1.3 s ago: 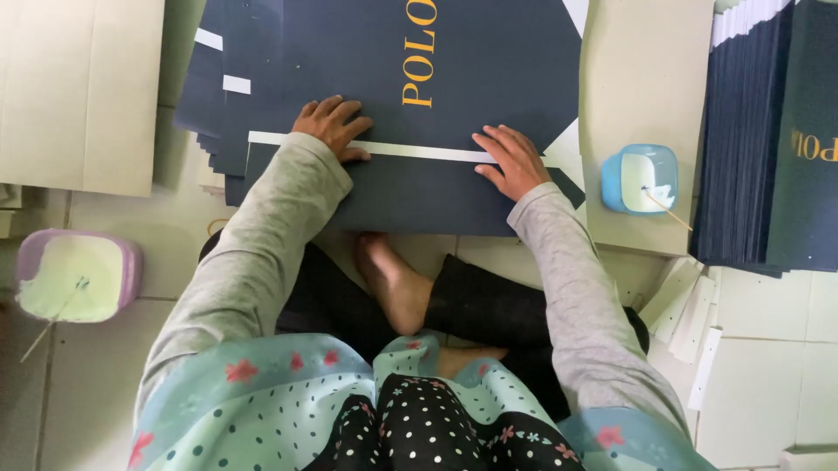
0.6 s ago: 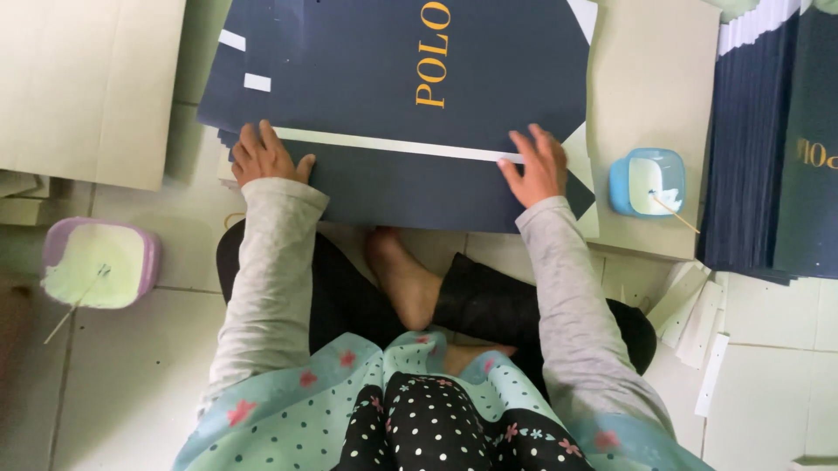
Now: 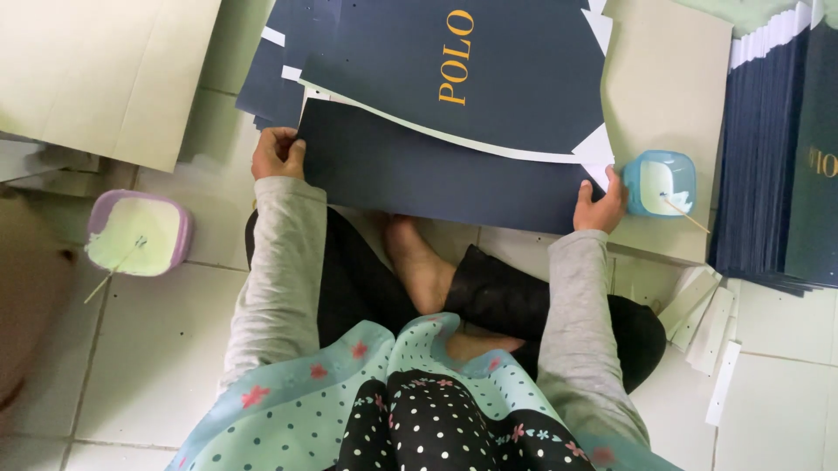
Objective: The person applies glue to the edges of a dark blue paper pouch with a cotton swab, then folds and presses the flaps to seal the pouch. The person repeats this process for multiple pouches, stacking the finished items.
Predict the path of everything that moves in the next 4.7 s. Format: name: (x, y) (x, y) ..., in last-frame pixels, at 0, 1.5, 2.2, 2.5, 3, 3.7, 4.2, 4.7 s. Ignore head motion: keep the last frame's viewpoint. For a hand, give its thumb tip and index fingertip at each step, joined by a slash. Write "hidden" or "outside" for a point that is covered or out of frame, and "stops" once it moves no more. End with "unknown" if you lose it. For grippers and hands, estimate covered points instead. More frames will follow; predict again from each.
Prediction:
dark blue POLO paper pouch: (452, 98) (456, 125) (414, 116) (423, 121) (435, 135) (450, 146) stops
left hand: (301, 143)/(295, 135) (311, 168)/(281, 148) (259, 91)/(248, 109) (294, 130)/(259, 106) (320, 130)/(287, 127) (332, 158)/(328, 125) (380, 186)/(368, 151) (380, 186)/(366, 151)
right hand: (585, 182)/(609, 165) (588, 194)/(619, 172) (578, 148)/(612, 148) (554, 176)/(590, 158) (557, 180)/(592, 163) (611, 205)/(620, 193) (698, 215)/(690, 220) (661, 214)/(668, 201)

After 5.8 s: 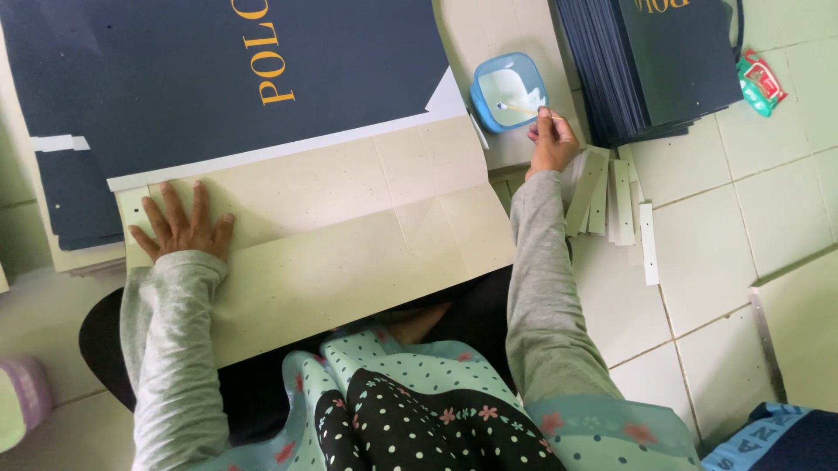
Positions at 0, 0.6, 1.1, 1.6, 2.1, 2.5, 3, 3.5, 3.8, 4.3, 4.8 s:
blue plastic glue tub: (508, 93) (508, 93) (508, 93) (508, 93) (543, 91) (577, 145) (568, 155) (575, 163) stops
wooden cotton swab: (529, 109) (569, 117) (550, 114) (553, 116) (563, 120) (581, 177) (565, 181) (573, 186) (567, 178) (562, 178) (560, 169)
right hand: (543, 112)/(539, 109) (569, 115)/(569, 108) (544, 117)/(542, 109) (557, 113)/(554, 115) (562, 115)/(571, 116) (592, 176)/(596, 168) (581, 183)/(582, 183) (566, 183)/(576, 186) (561, 178)/(567, 176) (561, 180)/(557, 176) (568, 170)/(567, 160)

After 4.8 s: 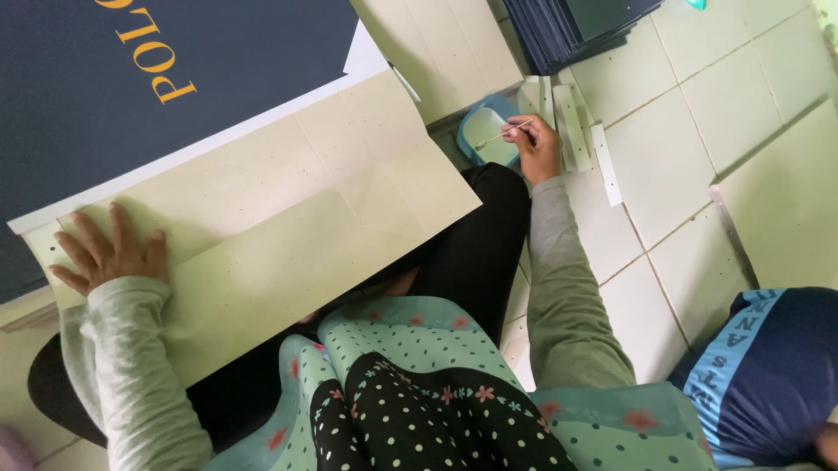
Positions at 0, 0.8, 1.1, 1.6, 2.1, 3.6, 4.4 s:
dark blue POLO paper pouch: (194, 133) (194, 133) (194, 133) (194, 133) (194, 133) (194, 133) (160, 138)
wooden cotton swab: (504, 133) (496, 140) (488, 147) (498, 144) (507, 155) (518, 146) (524, 44)
left hand: (154, 240)/(112, 210) (161, 236)/(118, 207) (161, 237)/(118, 208) (162, 236)/(119, 205) (160, 236)/(117, 204) (163, 233)/(121, 200) (107, 239)/(81, 236)
right hand: (512, 133)/(510, 123) (497, 141)/(491, 123) (487, 151)/(474, 136) (498, 147)/(491, 132) (510, 153)/(510, 144) (516, 155)/(518, 151) (546, 49)/(545, 47)

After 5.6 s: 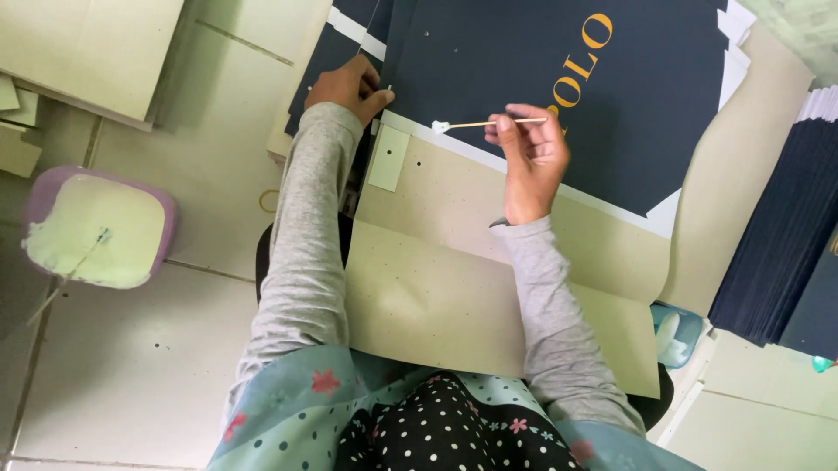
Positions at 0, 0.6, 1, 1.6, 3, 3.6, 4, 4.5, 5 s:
dark blue POLO paper pouch: (530, 147) (531, 148) (531, 150) (528, 152) (538, 164) (536, 167) stops
wooden cotton swab: (490, 123) (475, 122) (470, 111) (458, 115) (583, 174) (579, 176) (629, 193) (627, 195) (619, 192)
right hand: (500, 122)/(510, 111) (476, 120)/(485, 107) (475, 109)/(482, 93) (459, 114)/(464, 95) (587, 174)/(594, 156) (584, 176)/(593, 160) (636, 195)/(643, 178) (635, 195)/(642, 181) (618, 193)/(625, 180)

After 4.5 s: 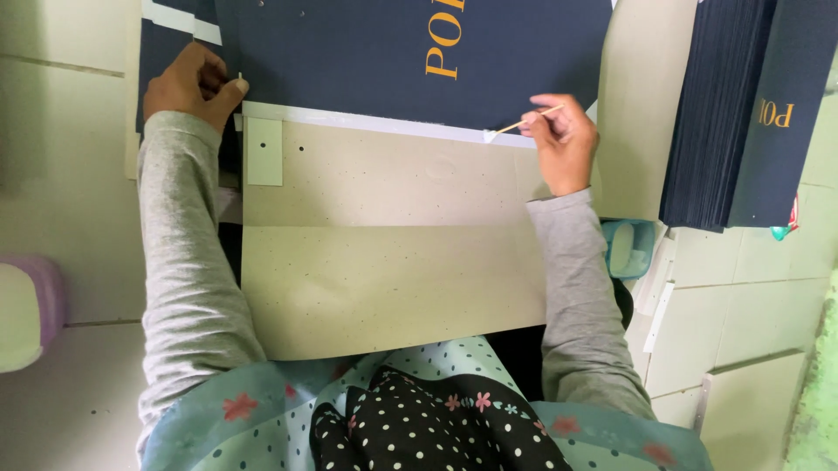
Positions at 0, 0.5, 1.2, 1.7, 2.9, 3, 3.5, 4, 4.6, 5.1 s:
wooden cotton swab: (524, 122) (511, 119) (581, 137) (626, 143) (628, 144) (623, 144) (622, 143) (610, 143) (489, 127) (532, 131)
right hand: (532, 119)/(534, 103) (511, 121)/(514, 105) (591, 137)/(597, 126) (633, 145)/(634, 132) (633, 147)/(633, 135) (629, 148)/(629, 133) (629, 146)/(625, 129) (615, 146)/(614, 133) (498, 127)/(497, 117) (542, 131)/(546, 123)

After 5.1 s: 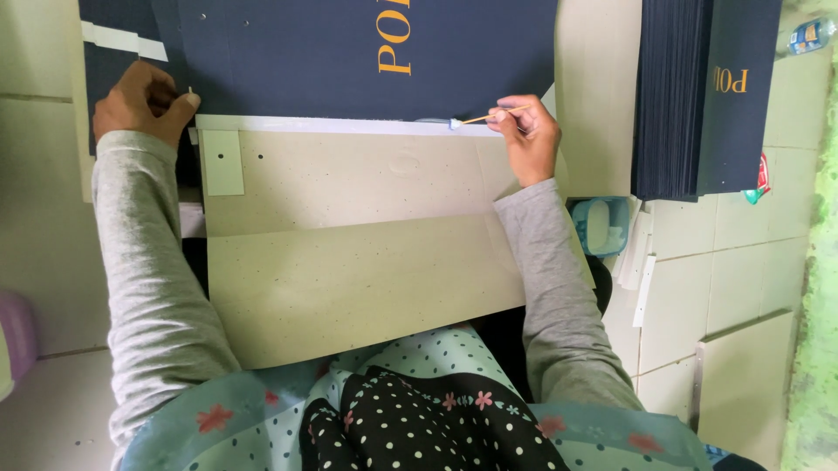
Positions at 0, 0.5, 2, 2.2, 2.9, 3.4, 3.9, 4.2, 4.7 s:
dark blue POLO paper pouch: (384, 113) (385, 114) (386, 112) (386, 112) (386, 111) (384, 110) (375, 105) (371, 106) (363, 104)
wooden cotton swab: (490, 116) (493, 120) (523, 126) (554, 124) (483, 111) (418, 102) (309, 88) (232, 86) (161, 77)
right hand: (500, 116)/(502, 107) (499, 121)/(495, 112) (535, 125)/(538, 118) (566, 125)/(567, 115) (493, 110)/(490, 100) (430, 100)/(425, 87) (307, 88)/(304, 78) (236, 88)/(224, 74) (168, 77)/(152, 66)

